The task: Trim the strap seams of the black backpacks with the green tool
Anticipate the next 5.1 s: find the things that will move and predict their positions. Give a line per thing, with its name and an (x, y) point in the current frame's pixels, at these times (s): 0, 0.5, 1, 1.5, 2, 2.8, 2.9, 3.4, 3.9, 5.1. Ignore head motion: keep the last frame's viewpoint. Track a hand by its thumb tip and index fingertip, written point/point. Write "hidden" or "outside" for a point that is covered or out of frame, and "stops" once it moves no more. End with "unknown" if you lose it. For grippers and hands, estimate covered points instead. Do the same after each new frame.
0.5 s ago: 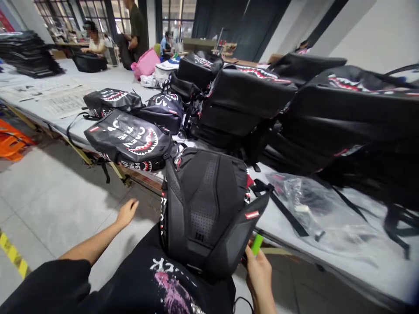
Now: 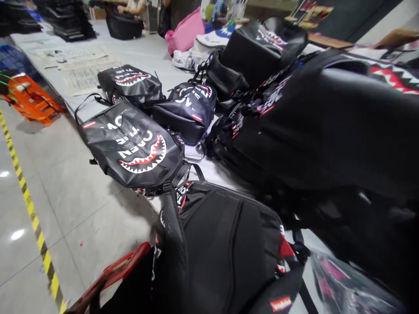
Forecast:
green pen-shaped trimming tool: (240, 286) (251, 280) (242, 284) (241, 233) (292, 268) (288, 260) (289, 259) (291, 257) (285, 254) (286, 275)
black shark-print backpack: (199, 227) (210, 224) (207, 217) (230, 213) (250, 223) (256, 212) (260, 211) (266, 208) (265, 210) (270, 221)

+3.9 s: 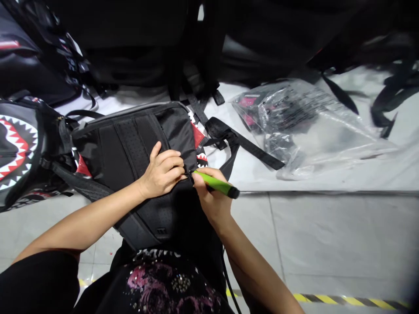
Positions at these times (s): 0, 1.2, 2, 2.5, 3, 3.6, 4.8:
green pen-shaped trimming tool: (215, 183) (212, 199) (209, 179) (203, 172) (195, 164) (179, 229) (196, 191)
black shark-print backpack: (144, 170) (124, 179) (124, 163) (146, 181) (167, 199) (159, 228) (170, 218)
left hand: (264, 173)/(262, 171) (251, 168)/(247, 163) (255, 169)/(254, 167) unknown
right hand: (275, 170)/(275, 172) (277, 181)/(281, 166) (275, 169)/(271, 168) unknown

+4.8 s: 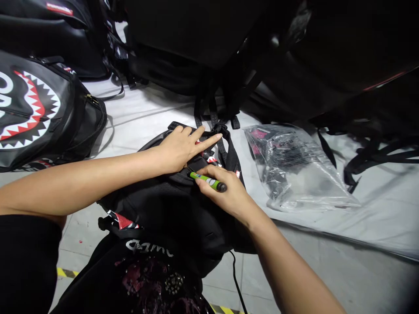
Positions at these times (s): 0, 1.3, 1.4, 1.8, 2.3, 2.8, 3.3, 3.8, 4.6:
green pen-shaped trimming tool: (208, 181) (185, 184) (179, 186) (175, 188) (175, 190) (174, 190) (239, 153) hidden hidden
black shark-print backpack: (177, 201) (171, 211) (170, 214) (171, 225) (174, 228) (165, 223) (193, 169) (189, 165) (144, 220)
black and pink hang tag: hidden hidden hidden hidden hidden hidden hidden (260, 141) (207, 212)
left hand: (266, 159)/(298, 131) (241, 165)/(268, 122) (240, 163)/(267, 122) (241, 152)/(262, 125) (243, 151)/(255, 120) (243, 152)/(255, 121) (241, 146)/(247, 118) (241, 144)/(244, 117) (315, 218)/(304, 210)
right hand: (276, 177)/(273, 174) (261, 179)/(256, 171) (256, 178)/(251, 169) (258, 175)/(255, 167) (251, 170)/(249, 162) (251, 169)/(250, 162) (309, 179)/(300, 172) (353, 186)/(362, 187) (340, 256)/(348, 253)

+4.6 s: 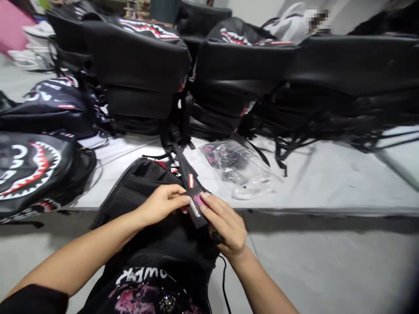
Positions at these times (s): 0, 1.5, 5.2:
green pen-shaped trimming tool: hidden (159, 199) (168, 205)
black shark-print backpack: (154, 218) (155, 230) (91, 120)
black and pink hang tag: (197, 208) (149, 201) hidden
left hand: (268, 195)/(265, 197) (219, 189)/(221, 182) (72, 100)/(66, 110)
right hand: (292, 218)/(283, 204) (239, 180)/(233, 184) (192, 164)/(196, 162)

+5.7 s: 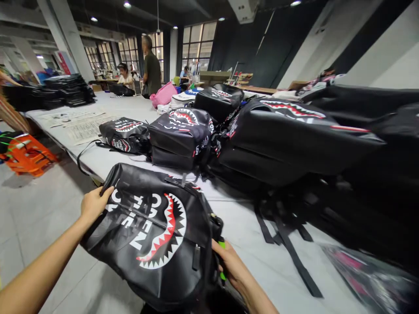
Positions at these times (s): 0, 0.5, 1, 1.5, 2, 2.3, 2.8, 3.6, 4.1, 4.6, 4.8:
green pen-shaped trimming tool: (222, 260) outside (210, 247) (253, 243) (260, 277) (301, 296) (295, 271) (292, 261) (293, 261) (274, 277) (309, 306)
black shark-print backpack: (154, 231) (204, 270) (216, 219) (233, 217) (241, 224) (253, 225) (252, 222) (253, 223) (253, 223) (248, 250) (278, 258)
left hand: (190, 185)/(187, 193) (226, 161)/(238, 165) (318, 262)/(329, 245) (369, 292)/(351, 263) (352, 268)/(335, 236) (352, 302)/(349, 277) (350, 297)/(344, 288) (351, 295)/(345, 290) (350, 296)/(345, 286) (345, 264)/(340, 247) outside/(373, 285)
right hand: (284, 232)/(284, 240) outside outside/(297, 300) outside outside outside (384, 313)/outside (374, 297)/(375, 303) (372, 293)/(373, 301) outside/(381, 290) outside

